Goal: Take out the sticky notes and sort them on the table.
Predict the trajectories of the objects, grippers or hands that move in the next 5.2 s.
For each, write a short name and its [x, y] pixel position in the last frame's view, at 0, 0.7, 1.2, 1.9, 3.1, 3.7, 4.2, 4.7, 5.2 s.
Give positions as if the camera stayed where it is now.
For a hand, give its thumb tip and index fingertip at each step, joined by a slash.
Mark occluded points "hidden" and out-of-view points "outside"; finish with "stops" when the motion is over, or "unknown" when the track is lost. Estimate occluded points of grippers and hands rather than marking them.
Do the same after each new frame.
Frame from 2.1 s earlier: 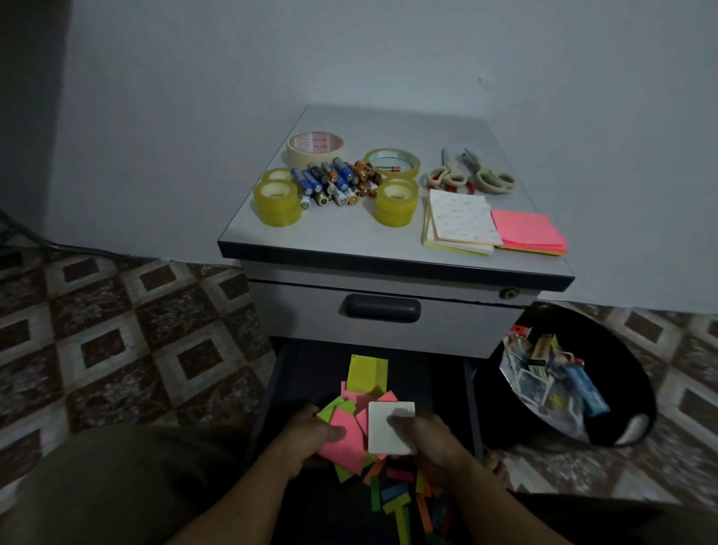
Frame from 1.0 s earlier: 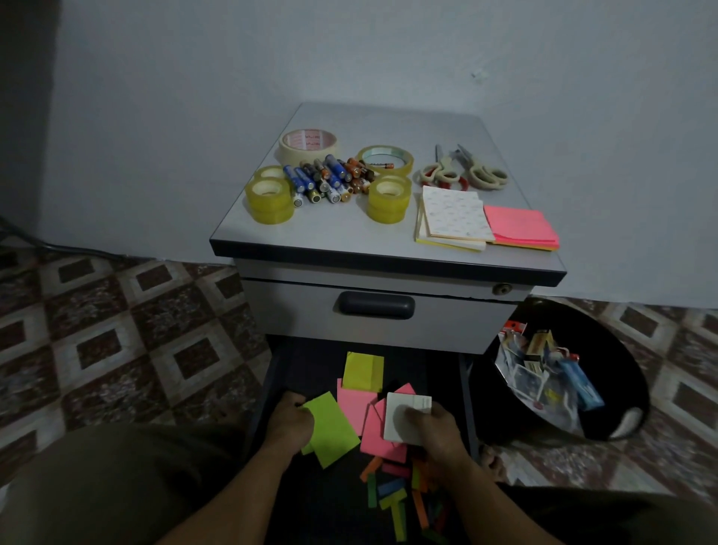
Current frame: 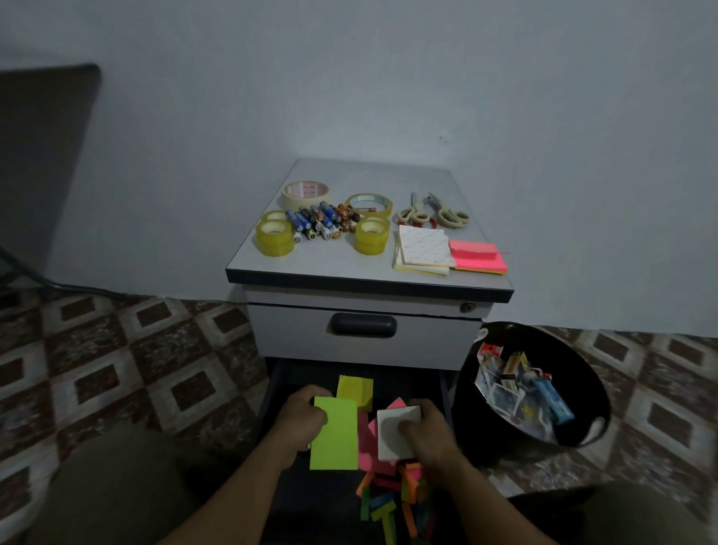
lime green sticky notes: [335, 433] [342, 374] [396, 238] [424, 247] [429, 239] [422, 232] stops
white note pad with pink notes: [398, 433] [414, 391] [488, 248] [476, 248] [468, 238] stops
left hand: [319, 423]/[335, 402] [323, 356]/[340, 340] [379, 222]/[391, 202] [414, 222]/[411, 216] [427, 250]/[431, 231] [424, 227]/[422, 208] [368, 355]/[366, 364] [346, 421]/[344, 387] [338, 447]/[344, 395]
right hand: [406, 425]/[406, 411] [416, 386]/[415, 381] [496, 243]/[502, 238] [483, 240]/[501, 247] [470, 252]/[479, 233] [492, 235]/[495, 220] [411, 353]/[411, 362] [382, 439]/[387, 415] [369, 468]/[387, 418]

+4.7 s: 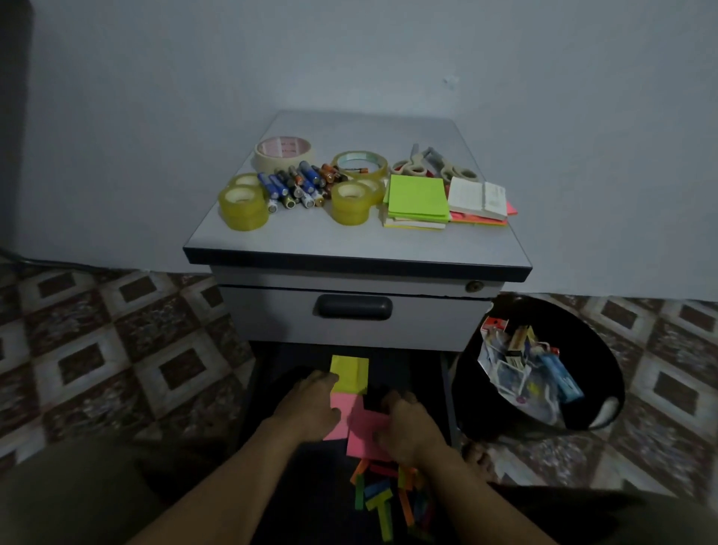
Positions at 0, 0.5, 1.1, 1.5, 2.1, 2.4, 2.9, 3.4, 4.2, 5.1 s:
bright pink sticky note pad: [368, 435] [366, 434] [361, 393] [352, 405] [381, 381] [384, 401] [384, 411] [393, 420] [422, 381] [489, 180]
light pink sticky note pad: [342, 415] [342, 415] [342, 415] [341, 419] [352, 396] [342, 393] [343, 399] [346, 402] [353, 353] [415, 164]
yellow sticky note pad: [349, 374] [349, 374] [342, 387] [341, 395] hidden hidden hidden [388, 389] [421, 333] hidden
left hand: [338, 409]/[336, 370] [331, 433]/[337, 378] [330, 435]/[330, 381] [330, 435]/[326, 382] [355, 424]/[326, 397] [341, 425]/[310, 384] [321, 408]/[330, 403] [326, 413]/[333, 411] [322, 373]/[328, 380] [403, 165]/[401, 161]
right hand: [377, 428]/[383, 400] [363, 455]/[383, 402] [357, 399]/[366, 383] [353, 407]/[365, 371] [389, 387]/[387, 360] [399, 394]/[395, 369] [405, 400]/[397, 386] [414, 406]/[400, 391] [453, 345]/[436, 344] [513, 165]/[515, 157]

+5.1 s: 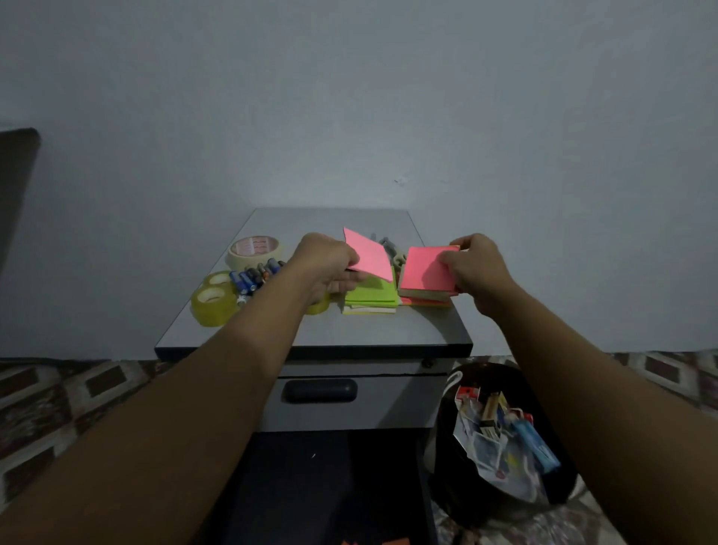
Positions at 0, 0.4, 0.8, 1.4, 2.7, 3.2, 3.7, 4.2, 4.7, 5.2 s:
light pink sticky note pad: [369, 255] [376, 272] [378, 275] [373, 272] stops
left hand: [354, 261]/[353, 257] [355, 269]/[348, 268] [364, 258]/[353, 254] [317, 358]/[318, 364] outside/[339, 534] outside outside outside outside outside
right hand: [447, 255]/[448, 248] [442, 263]/[444, 265] [439, 251]/[448, 244] [395, 369]/[392, 365] outside/[382, 511] outside/[371, 536] outside outside outside/[366, 532] outside/[377, 531]

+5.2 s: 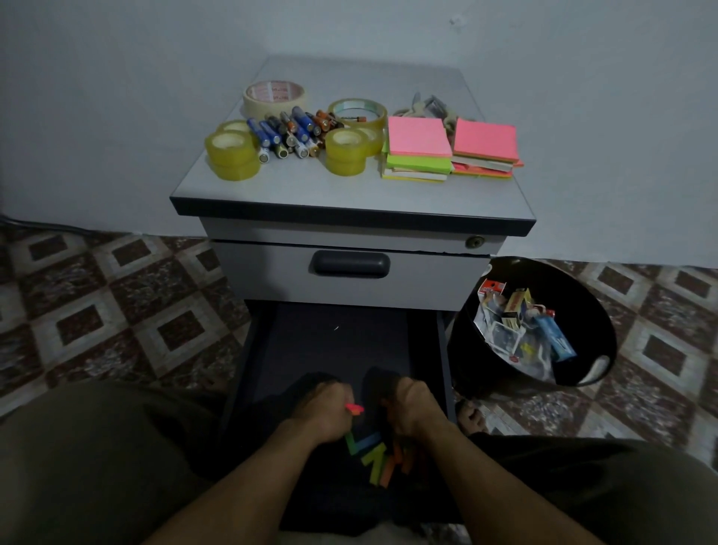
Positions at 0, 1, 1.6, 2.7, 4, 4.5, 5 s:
bunch of orange, pink and green sticky flags: [355, 409] [359, 443] [344, 403] [346, 404] [349, 406] [342, 391] [351, 402]
bunch of orange, pink and blue sticky flags: [387, 405] hidden hidden [377, 410] hidden [373, 392] [380, 392]
left hand: [353, 412]/[353, 416] [348, 439]/[351, 433] [332, 401]/[336, 395] [340, 411]/[355, 388] [348, 411]/[350, 386] [339, 400]/[355, 382] [356, 408]/[364, 387]
right hand: [388, 404]/[394, 392] [386, 432]/[394, 416] [383, 414]/[387, 386] [375, 407]/[376, 396] [374, 416]/[373, 387] [369, 400]/[367, 376] [377, 392]/[374, 381]

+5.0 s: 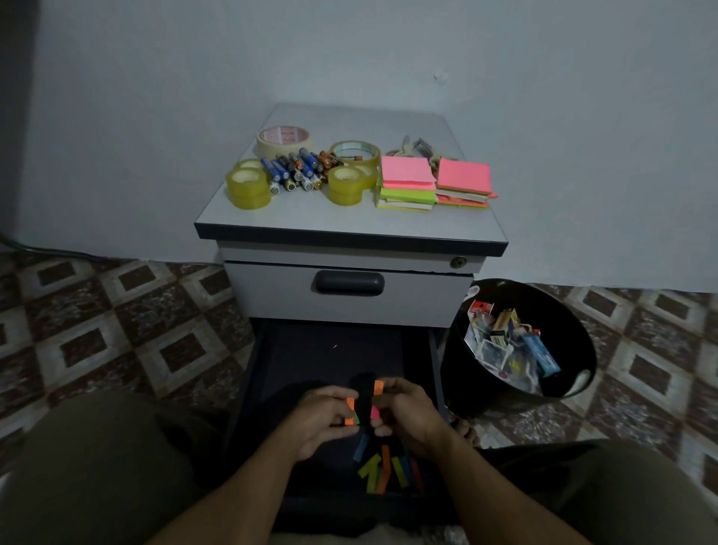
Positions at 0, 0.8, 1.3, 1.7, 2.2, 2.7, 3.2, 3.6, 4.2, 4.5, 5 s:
bunch of orange, pink and green sticky flags: [350, 411] [352, 414] [354, 407] [333, 412] [335, 424] [347, 390] [361, 347] [382, 226] [389, 217] [384, 224] [391, 222]
bunch of orange, pink and blue sticky flags: [377, 400] [374, 397] [383, 391] [384, 412] [381, 430] [376, 428] [386, 332] [443, 219] [410, 220] stops
left hand: [354, 418]/[361, 399] [355, 418]/[362, 401] [354, 411]/[354, 397] [319, 419]/[329, 401] [321, 426]/[333, 403] [320, 428]/[329, 423] [357, 350]/[356, 342] [382, 227]/[377, 216] [388, 216]/[382, 210] [389, 216]/[382, 209] [393, 212]/[384, 208]
right hand: [374, 403]/[371, 393] [371, 402]/[373, 395] [378, 395]/[380, 393] [384, 410]/[384, 411] [382, 425]/[388, 408] [370, 423]/[376, 413] [393, 339]/[400, 336] [447, 224]/[454, 220] [408, 224]/[416, 217] [413, 222]/[418, 214] [425, 204]/[418, 204]

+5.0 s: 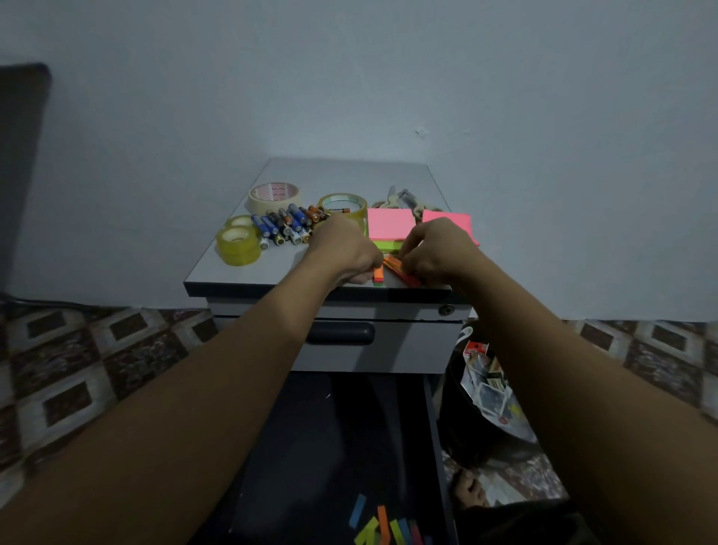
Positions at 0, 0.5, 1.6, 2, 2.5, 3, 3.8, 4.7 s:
bunch of yellow, orange and blue sticky flags: [372, 529] [372, 529] [372, 529] [372, 529] [372, 529] [372, 529] [369, 525] [356, 493]
bunch of yellow, blue and red sticky flags: [406, 533] [406, 533] [406, 533] [406, 533] [406, 533] [406, 533] hidden [368, 500]
left hand: [379, 264]/[370, 261] [378, 261]/[371, 256] [377, 261]/[370, 255] [377, 262]/[369, 256] [356, 255]/[360, 263] [348, 395]/[345, 408] [356, 538]/[346, 471] [357, 505]/[341, 504]
right hand: [410, 256]/[403, 255] [400, 261]/[400, 256] [410, 269]/[415, 256] [408, 266]/[416, 261] [450, 269]/[442, 279] [389, 412]/[385, 418] [382, 513]/[394, 503] [377, 504]/[384, 498]

